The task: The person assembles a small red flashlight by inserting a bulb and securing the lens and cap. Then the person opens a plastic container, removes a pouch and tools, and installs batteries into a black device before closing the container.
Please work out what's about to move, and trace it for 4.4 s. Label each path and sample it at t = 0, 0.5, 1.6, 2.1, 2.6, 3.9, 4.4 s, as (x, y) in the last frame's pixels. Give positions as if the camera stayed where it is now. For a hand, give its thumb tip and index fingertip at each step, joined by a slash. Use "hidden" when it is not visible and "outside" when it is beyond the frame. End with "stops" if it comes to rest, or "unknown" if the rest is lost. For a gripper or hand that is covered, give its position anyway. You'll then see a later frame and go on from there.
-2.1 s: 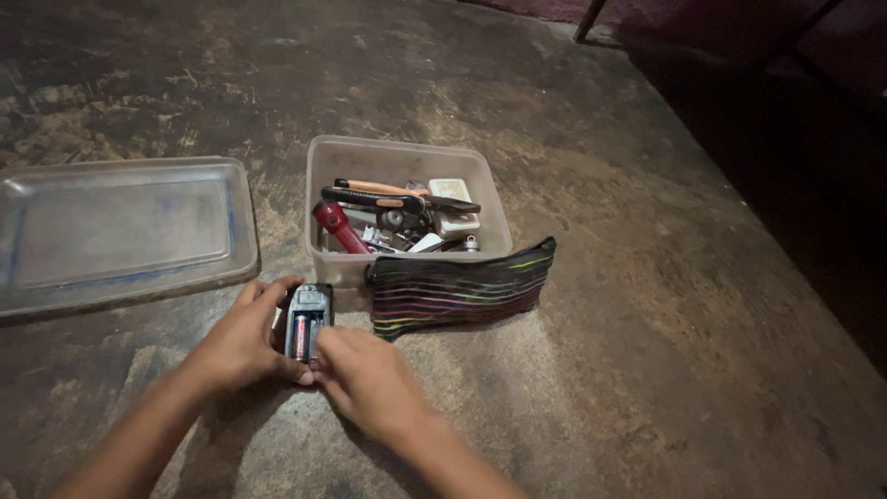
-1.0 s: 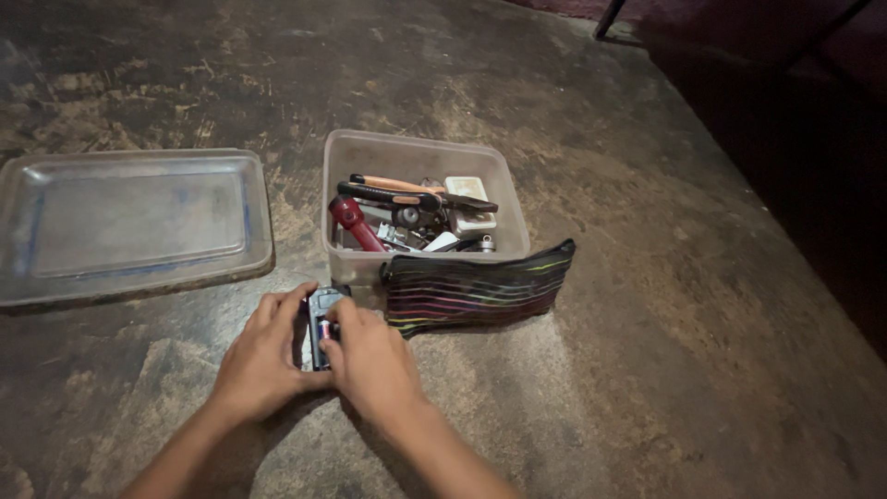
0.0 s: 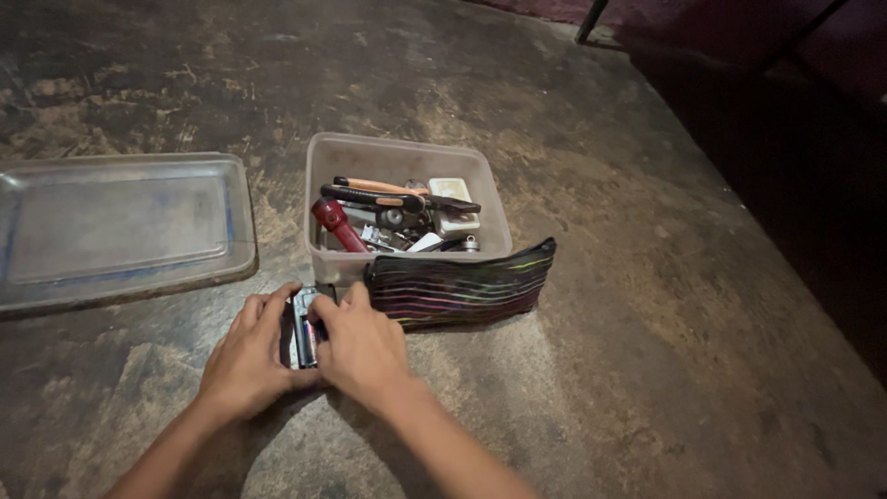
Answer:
blue and pink AA battery: (309, 341) (313, 334) (317, 336) (316, 333) hidden hidden (374, 365)
left hand: (324, 377)/(296, 278) (319, 373)/(296, 277) (326, 379)/(299, 280) (323, 388)/(299, 288) (324, 374)/(298, 282) (328, 391)/(321, 330) (355, 353)/(294, 302)
right hand: (330, 339)/(318, 314) (316, 347)/(318, 315) (323, 333)/(316, 309) (321, 328)/(310, 302) (332, 374)/(318, 314) (379, 371)/(386, 353) (370, 387)/(377, 342)

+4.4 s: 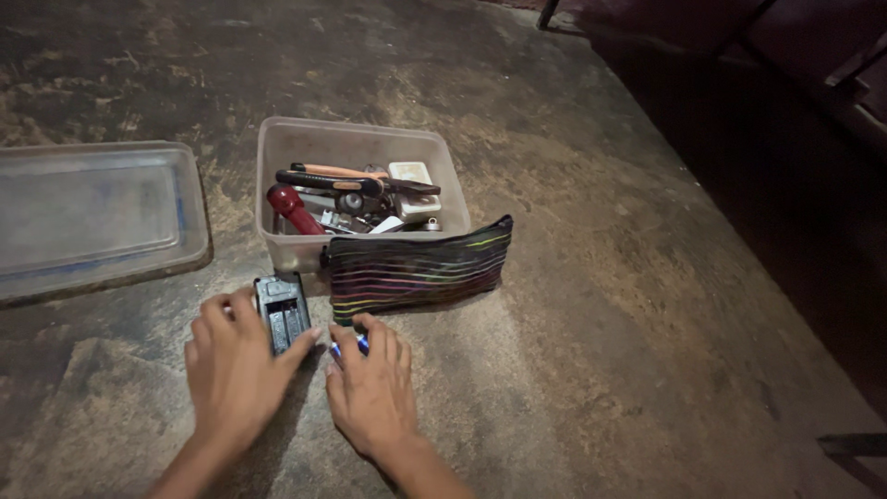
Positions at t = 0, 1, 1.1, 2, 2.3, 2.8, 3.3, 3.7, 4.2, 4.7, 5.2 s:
black battery-powered device: (284, 316) (235, 349) (240, 343) (260, 360) (247, 355) (267, 391) (244, 371) (250, 350) (267, 326) (280, 321) (262, 321)
blue AA battery: (360, 344) (365, 343) (363, 342) (360, 346) (367, 350) (366, 348) (362, 348) (330, 343) (283, 334) (330, 309) (316, 314)
left hand: (317, 339)/(250, 292) (185, 293)/(288, 301) (190, 287)/(290, 289) (264, 308)/(270, 326) (261, 318)/(268, 319) (244, 367)/(264, 330) (169, 298)/(211, 313) (178, 230)/(223, 257) (230, 174)/(267, 215) (287, 229)/(281, 234) (249, 218)/(244, 216)
right hand: (332, 371)/(337, 327) (333, 370)/(336, 332) (333, 370)/(335, 332) (341, 366)/(336, 338) (342, 357)/(338, 333) (336, 361)/(336, 334) (333, 359)/(335, 337) (329, 324)/(324, 310) (256, 340)/(269, 310) (294, 304)/(313, 298) (286, 317)/(300, 297)

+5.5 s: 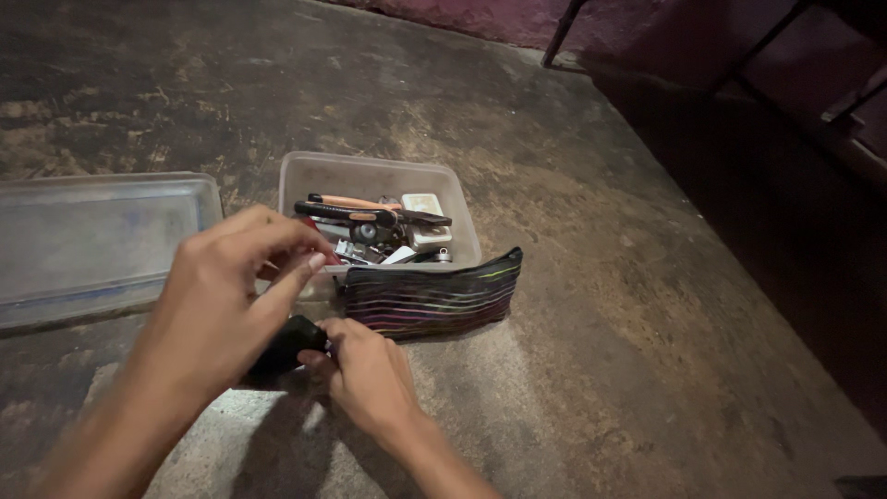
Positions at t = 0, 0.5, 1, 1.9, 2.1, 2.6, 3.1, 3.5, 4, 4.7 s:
black battery-powered device: (288, 349) (290, 363) (295, 369) (280, 398) (291, 380) (286, 378) (202, 361) (272, 342) (276, 331) (276, 331)
blue and pink AA battery: hidden hidden hidden hidden hidden hidden hidden hidden (323, 353) (223, 327)
blue AA battery: (331, 349) (343, 365) (353, 378) (342, 397) (347, 387) (373, 379) (396, 372) (390, 375) (341, 349) (348, 317)
left hand: (313, 268)/(322, 250) (289, 284)/(299, 269) (283, 338)/(279, 329) (259, 345)/(249, 341) (282, 348)/(271, 334) (261, 366)/(253, 348) (176, 379)/(176, 366) (259, 361)/(252, 351) (284, 322)/(291, 316) (207, 320)/(233, 323)
right hand: (303, 353)/(321, 330) (306, 375)/(326, 350) (321, 378)/(339, 365) (309, 406)/(338, 389) (313, 390)/(337, 374) (387, 332)/(369, 339) (394, 348)/(388, 330) (391, 347)/(385, 330) (351, 327)/(341, 304) (335, 321)/(332, 298)

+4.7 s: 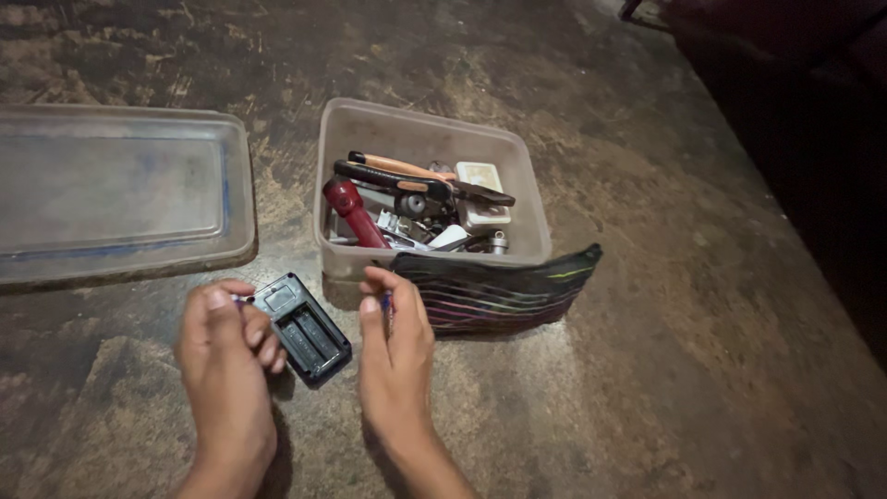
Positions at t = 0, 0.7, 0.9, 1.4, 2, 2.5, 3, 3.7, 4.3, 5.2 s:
black battery-powered device: (302, 330) (302, 330) (302, 330) (284, 327) (296, 344) (300, 344) (298, 345) (297, 340) (290, 346) (304, 337)
blue and pink AA battery: (240, 302) (275, 317) (269, 309) (242, 320) (243, 335) (250, 335) (254, 336) (253, 327) (244, 354) (277, 346)
blue AA battery: (387, 305) (371, 330) (362, 317) (347, 309) (339, 314) (308, 334) (307, 360) (305, 356) (300, 354) (304, 349)
left hand: (222, 293)/(253, 297) (283, 318)/(275, 280) (277, 316)/(269, 278) (266, 328)/(244, 286) (251, 329)/(259, 310) (260, 330)/(267, 312) (265, 331)/(268, 313) (257, 328)/(268, 309) (244, 322)/(254, 308) (281, 315)/(286, 290)
right hand: (371, 308)/(369, 278) (362, 345)/(368, 276) (353, 337)/(368, 274) (324, 328)/(359, 273) (309, 336)/(351, 274) (293, 353)/(303, 296) (320, 340)/(303, 310) (327, 342)/(311, 328) (305, 372)/(311, 323) (296, 374)/(300, 331)

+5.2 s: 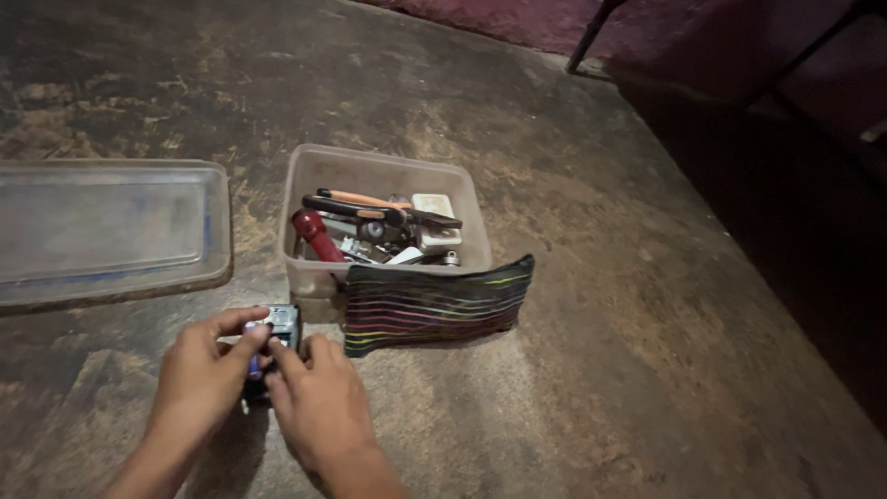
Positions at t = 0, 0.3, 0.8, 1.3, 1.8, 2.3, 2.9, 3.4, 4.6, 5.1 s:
black battery-powered device: (277, 349) (272, 348) (269, 352) (264, 343) (266, 346) (266, 346) (269, 345) (263, 348) (245, 371) (245, 371)
blue and pink AA battery: (255, 363) hidden hidden hidden hidden hidden hidden (212, 348) (53, 354) (229, 315)
blue AA battery: (278, 360) (279, 359) (285, 355) (266, 355) (277, 353) (273, 346) (276, 344) (271, 345) (254, 358) (254, 358)
left hand: (259, 334)/(264, 314) (259, 391)/(269, 310) (283, 409)/(270, 310) (273, 385)/(253, 307) (278, 383)/(251, 309) (277, 391)/(250, 308) (284, 396)/(253, 308) (273, 395)/(252, 310) (43, 378)/(58, 397) (202, 273)/(204, 289)
right hand: (270, 382)/(274, 345) (266, 381)/(279, 333) (272, 371)/(288, 337) (271, 366)/(267, 344) (276, 367)/(277, 352) (273, 372)/(273, 360) (287, 375)/(273, 359) (284, 371)/(283, 368) (308, 374)/(291, 335) (266, 343)/(276, 330)

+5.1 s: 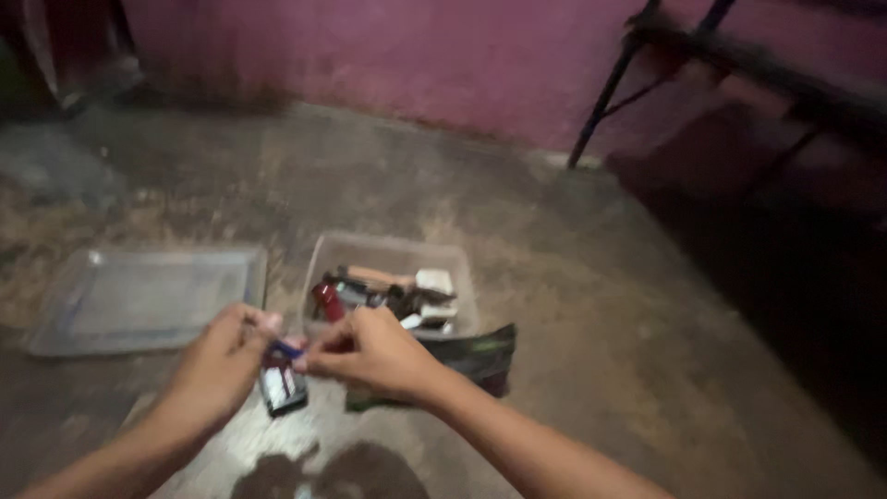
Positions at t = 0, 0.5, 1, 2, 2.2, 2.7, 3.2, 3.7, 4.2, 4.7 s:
black battery-powered device: (283, 387) (293, 346) (293, 357) (289, 358) (285, 360) (284, 371) (289, 376) (288, 366) (300, 362) (301, 360)
blue and pink AA battery: (286, 349) (308, 357) (301, 357) hidden hidden hidden (309, 384) (311, 377) stops
left hand: (270, 318)/(270, 332) (311, 361)/(284, 332) (301, 405)/(275, 327) (303, 411)/(273, 324) (304, 410)/(274, 323) (312, 404)/(270, 324) (314, 407)/(272, 328) (308, 412)/(282, 330) stops
right hand: (309, 367)/(317, 362) (318, 366)/(321, 359) (296, 373)/(293, 335) (301, 370)/(295, 362) (303, 359)/(304, 362) (290, 340)/(291, 339) (294, 343)/(293, 335) (291, 366)/(297, 351) (319, 361)/(321, 343) (307, 358)/(306, 343)

